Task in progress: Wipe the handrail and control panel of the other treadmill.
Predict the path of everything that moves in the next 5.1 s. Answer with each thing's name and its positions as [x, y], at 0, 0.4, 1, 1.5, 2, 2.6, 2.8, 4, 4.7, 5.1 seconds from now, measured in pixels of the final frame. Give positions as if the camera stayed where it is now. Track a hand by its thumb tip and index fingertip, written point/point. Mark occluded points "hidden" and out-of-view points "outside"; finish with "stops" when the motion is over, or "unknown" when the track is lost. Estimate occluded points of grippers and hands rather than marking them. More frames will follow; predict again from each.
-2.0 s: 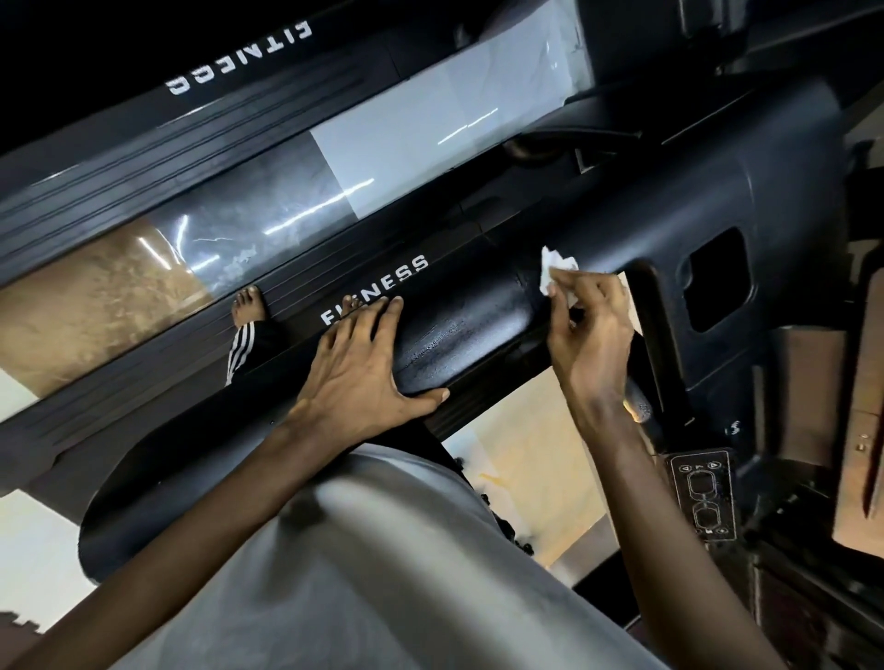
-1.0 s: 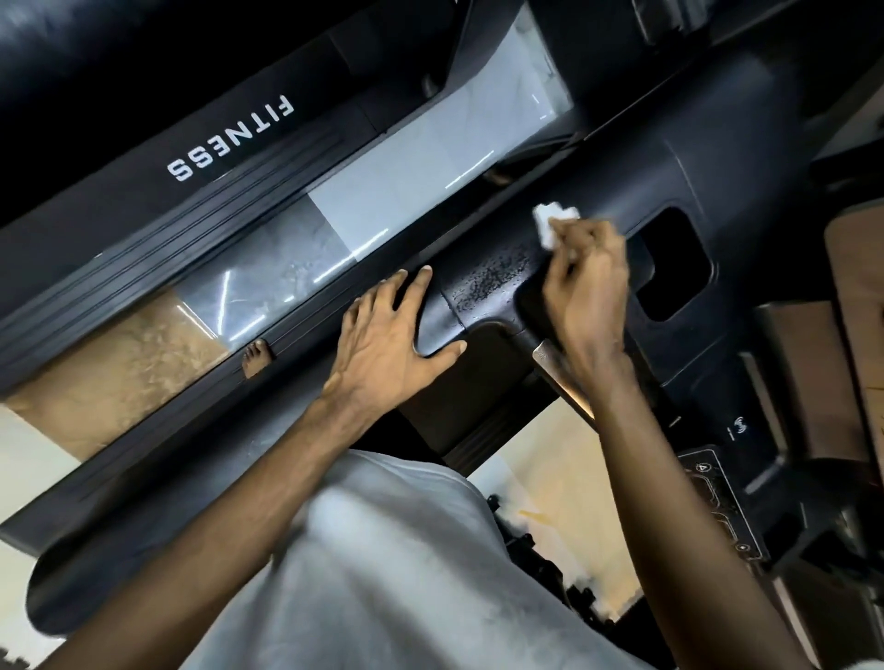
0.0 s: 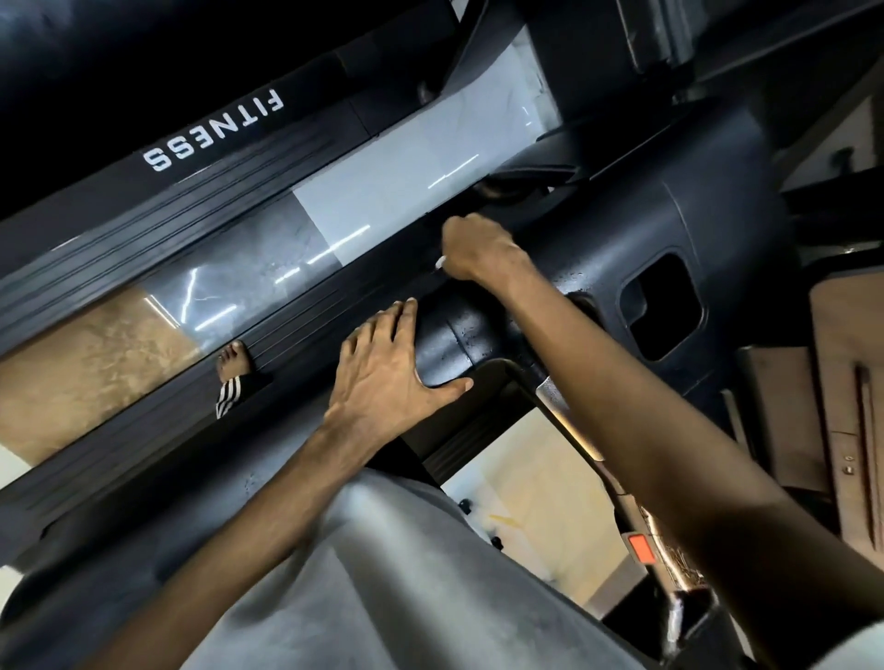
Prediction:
small white wipe: [441, 263] [505, 243] [568, 292] [515, 355] [493, 364] [423, 401] [434, 373] [437, 396] [372, 455] [356, 422]
left hand: [470, 379]/[406, 293] [471, 377]/[407, 293] [474, 381]/[416, 301] [429, 413]/[408, 329] [401, 440]/[402, 367] [404, 442]/[398, 381] [403, 440]/[396, 378] [353, 485]/[367, 423] [316, 510]/[333, 441] [320, 510]/[337, 446]
right hand: [455, 255]/[458, 242] [519, 257]/[513, 251] [567, 307]/[568, 299] [520, 374]/[516, 361] [482, 376]/[488, 373] [422, 402]/[425, 401] [428, 379]/[433, 372] [424, 410]/[431, 395] [360, 482]/[377, 428] [344, 436]/[352, 419]

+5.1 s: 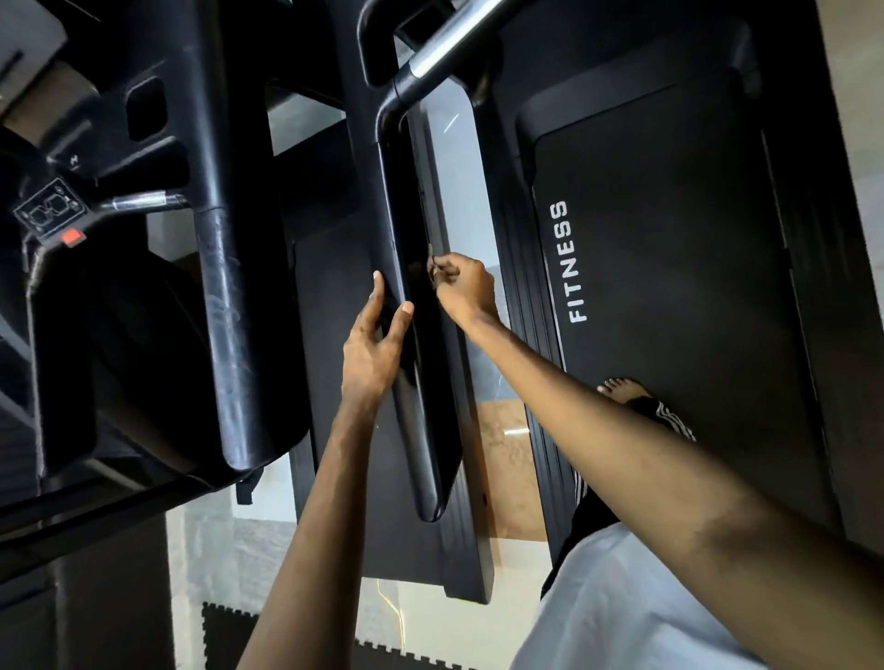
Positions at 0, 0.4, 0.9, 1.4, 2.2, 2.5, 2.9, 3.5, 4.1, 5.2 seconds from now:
small white wipe: [431, 263] [411, 234] [410, 289] [434, 321] [420, 322] [394, 318] [432, 370] [449, 379] [445, 470] [440, 517]
left hand: [410, 303]/[379, 272] [406, 310]/[381, 285] [401, 335]/[381, 321] [418, 334]/[382, 305] [408, 395]/[390, 372] [409, 401]/[391, 375] [415, 422]/[397, 392] [422, 436]/[399, 402] [410, 464]/[400, 432] [410, 488]/[398, 451]
right hand: [438, 277]/[430, 266] [419, 247]/[413, 234] [418, 294]/[416, 286] [432, 323]/[432, 315] [426, 325]/[427, 321] [405, 329]/[398, 323] [435, 375]/[439, 373] [445, 381]/[444, 374] [449, 476]/[451, 471] [442, 529]/[433, 506]

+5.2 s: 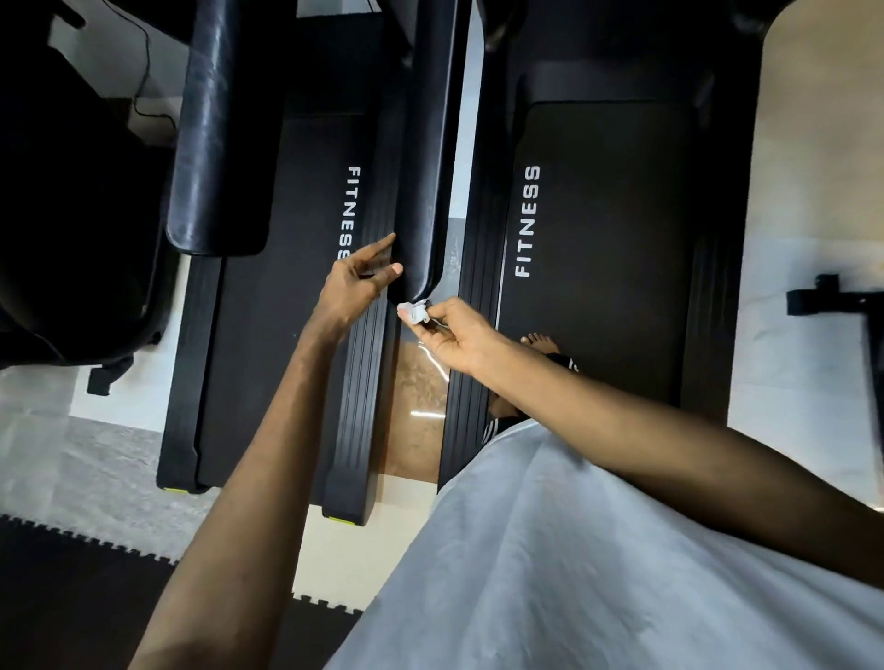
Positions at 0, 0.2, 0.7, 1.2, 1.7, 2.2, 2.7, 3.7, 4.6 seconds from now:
small white wipe: [417, 312] [415, 315] [444, 261] [466, 143] outside outside outside outside outside
left hand: [401, 270]/[396, 236] [396, 269]/[394, 239] [401, 267]/[396, 238] [423, 220]/[404, 191] [445, 57]/[423, 28] outside outside outside outside
right hand: [420, 318]/[411, 305] [424, 318]/[414, 307] [441, 259]/[443, 254] [467, 140]/[468, 134] outside outside outside outside outside

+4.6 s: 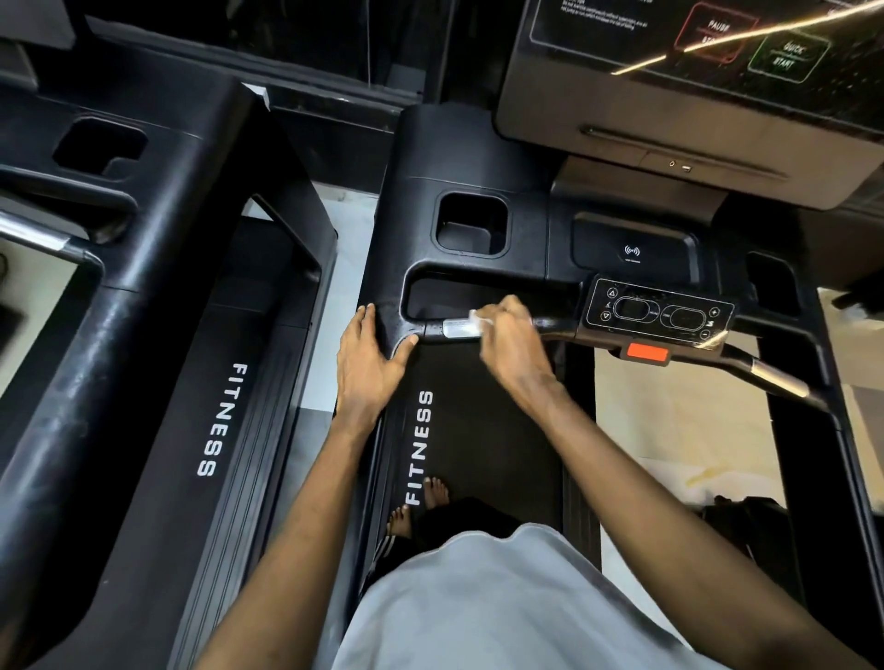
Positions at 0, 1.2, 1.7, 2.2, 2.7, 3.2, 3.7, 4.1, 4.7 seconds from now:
small white wipe: [479, 322] [419, 242] [384, 259] [398, 233] [412, 206] [391, 205] [445, 186] [498, 215] [445, 222]
left hand: [412, 336]/[368, 308] [412, 291]/[378, 270] [407, 296]/[358, 289] [407, 297]/[360, 293] [411, 276]/[370, 257] [420, 261]/[381, 242] [421, 256]/[402, 223] [433, 245]/[407, 216] [434, 245]/[408, 213]
right hand: [496, 322]/[485, 324] [438, 252]/[424, 246] [412, 269]/[386, 263] [393, 252]/[379, 255] [429, 208]/[421, 214] [396, 205]/[402, 206] [467, 187]/[456, 188] [516, 213]/[506, 217] [448, 232]/[448, 242]

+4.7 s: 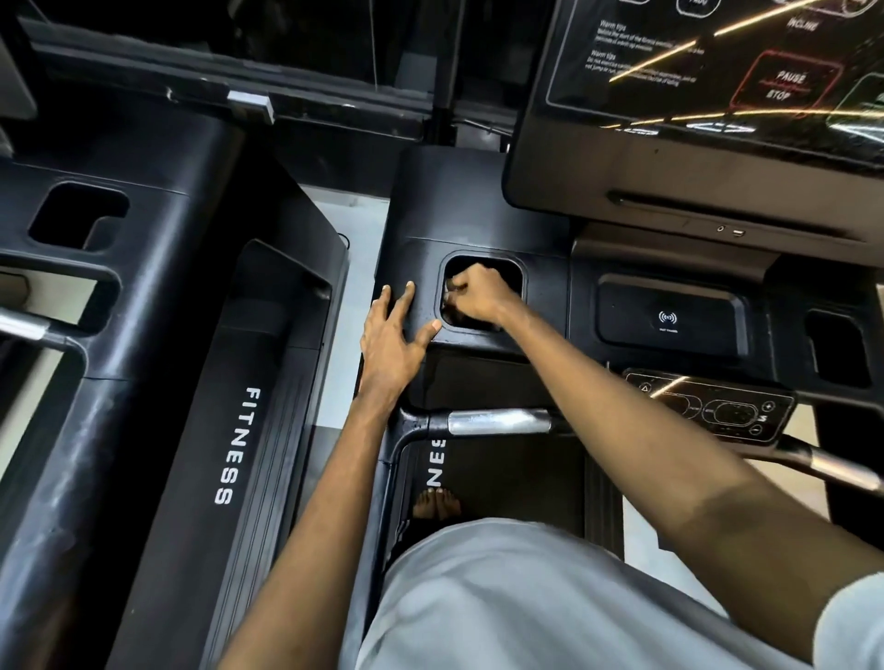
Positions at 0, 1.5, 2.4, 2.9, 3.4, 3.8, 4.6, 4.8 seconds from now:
small white wipe: [450, 292] [541, 328] [578, 260] [606, 269] [647, 269] [606, 343] [672, 329] [669, 307]
left hand: [437, 323]/[409, 284] [492, 349]/[491, 321] [543, 343]/[518, 298] [553, 348]/[519, 298] [562, 357]/[523, 301] [559, 357]/[521, 299] [593, 321]/[534, 285] [595, 318]/[532, 283]
right hand: [454, 303]/[454, 313] [562, 327]/[547, 314] [538, 306]/[560, 266] [593, 307]/[598, 268] [624, 306]/[631, 269] [610, 343]/[603, 337] [690, 328]/[677, 314] [663, 321]/[663, 289]

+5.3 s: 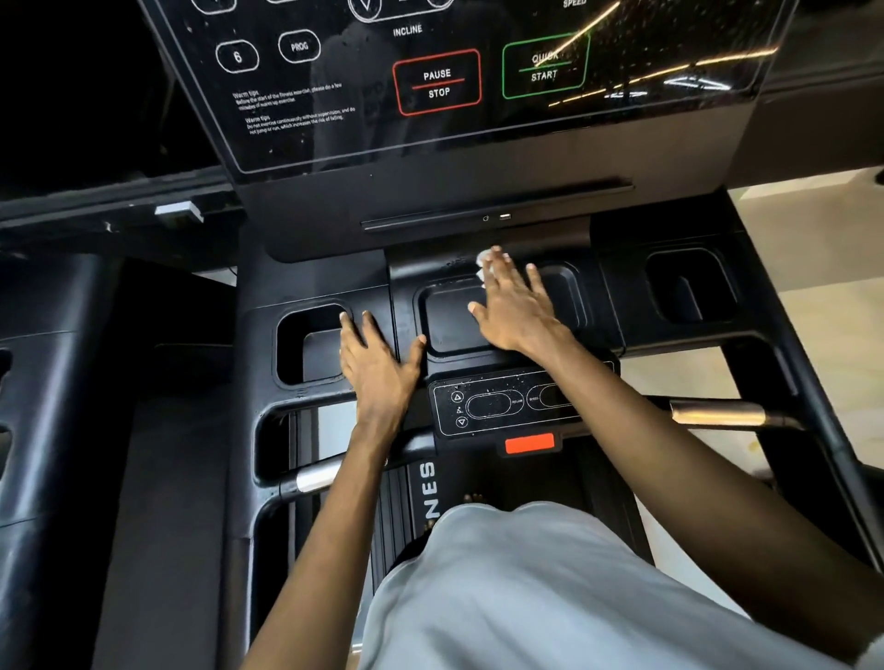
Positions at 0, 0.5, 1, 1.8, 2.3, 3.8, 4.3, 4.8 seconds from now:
small white wipe: [485, 264] [446, 272] [523, 313] [537, 320] [545, 286] [618, 328] [637, 311] [623, 250]
left hand: [423, 337]/[365, 318] [425, 333]/[372, 311] [436, 339]/[442, 326] [499, 368]/[485, 356] [533, 363]/[498, 339] [608, 356]/[556, 330] [606, 348]/[559, 328] [615, 328]/[572, 320]
right hand: [473, 302]/[489, 256] [444, 314]/[448, 266] [536, 312]/[529, 310] [542, 318]/[533, 311] [553, 291]/[543, 287] [642, 344]/[611, 324] [653, 339]/[638, 306] [607, 290]/[621, 249]

